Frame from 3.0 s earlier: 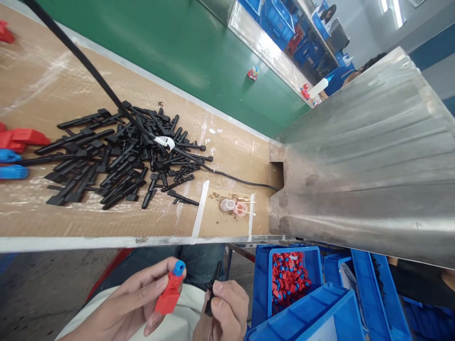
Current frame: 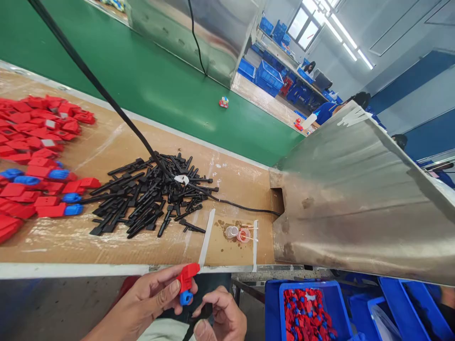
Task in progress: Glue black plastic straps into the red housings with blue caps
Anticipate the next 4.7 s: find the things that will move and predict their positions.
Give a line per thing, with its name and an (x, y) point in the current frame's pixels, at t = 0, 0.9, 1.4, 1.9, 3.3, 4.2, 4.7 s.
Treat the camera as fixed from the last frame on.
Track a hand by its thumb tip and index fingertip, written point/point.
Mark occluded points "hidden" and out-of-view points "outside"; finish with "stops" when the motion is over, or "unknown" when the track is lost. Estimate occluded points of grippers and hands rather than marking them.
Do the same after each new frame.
red housing with blue cap: (187, 282) (187, 283) (186, 287) (183, 292) (181, 293) (183, 293) (185, 295)
left hand: (185, 279)/(197, 272) (182, 282)/(192, 269) (185, 283)/(194, 273) (182, 286)/(191, 276) (183, 291)/(185, 291) (188, 294)/(188, 289) (189, 291)/(189, 293)
right hand: (193, 332)/(196, 302) (200, 324)/(200, 292) (203, 310)/(202, 294) (200, 315)/(197, 297) (195, 311)/(194, 295) (189, 312)/(196, 294) (189, 312)/(191, 298)

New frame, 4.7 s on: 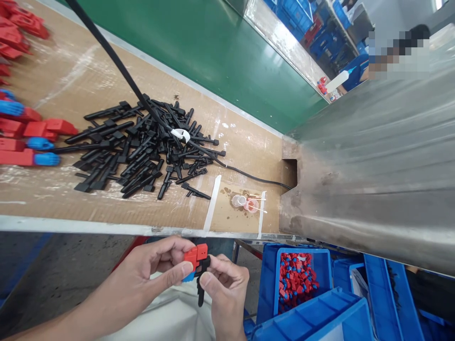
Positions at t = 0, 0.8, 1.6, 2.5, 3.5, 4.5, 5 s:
red housing with blue cap: (194, 260) (194, 256) (190, 257) (194, 257) hidden hidden (199, 211)
black plastic strap: (203, 279) (198, 276) (191, 283) (193, 285) (206, 237) (196, 234) (209, 224)
left hand: (198, 258)/(198, 256) (197, 257)/(199, 254) (190, 260)/(194, 251) (197, 257)/(192, 267) unknown
right hand: (199, 276)/(200, 262) (199, 274)/(202, 257) (190, 276)/(196, 259) (197, 277)/(204, 251) (205, 236)/(209, 223) (201, 238)/(198, 231) unknown

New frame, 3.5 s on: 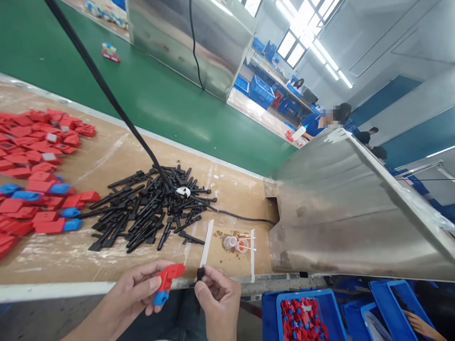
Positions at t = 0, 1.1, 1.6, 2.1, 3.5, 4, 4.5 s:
red housing with blue cap: hidden hidden (190, 259) (184, 252) (189, 251) stops
black plastic strap: (200, 279) (194, 273) (203, 264) (210, 256) stops
right hand: (196, 283)/(200, 268) (193, 284)/(191, 275) unknown

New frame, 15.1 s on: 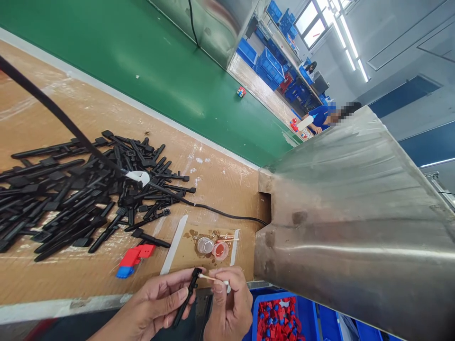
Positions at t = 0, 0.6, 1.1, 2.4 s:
cotton swab: (213, 279) (207, 280) (210, 279) (227, 251)
left hand: (195, 288)/(205, 275) (195, 286)/(207, 272) (194, 287)/(207, 274) (190, 288)/(200, 283)
right hand: (224, 282)/(211, 281) (214, 287)/(201, 282) (217, 282)/(205, 282) (233, 257)/(245, 242)

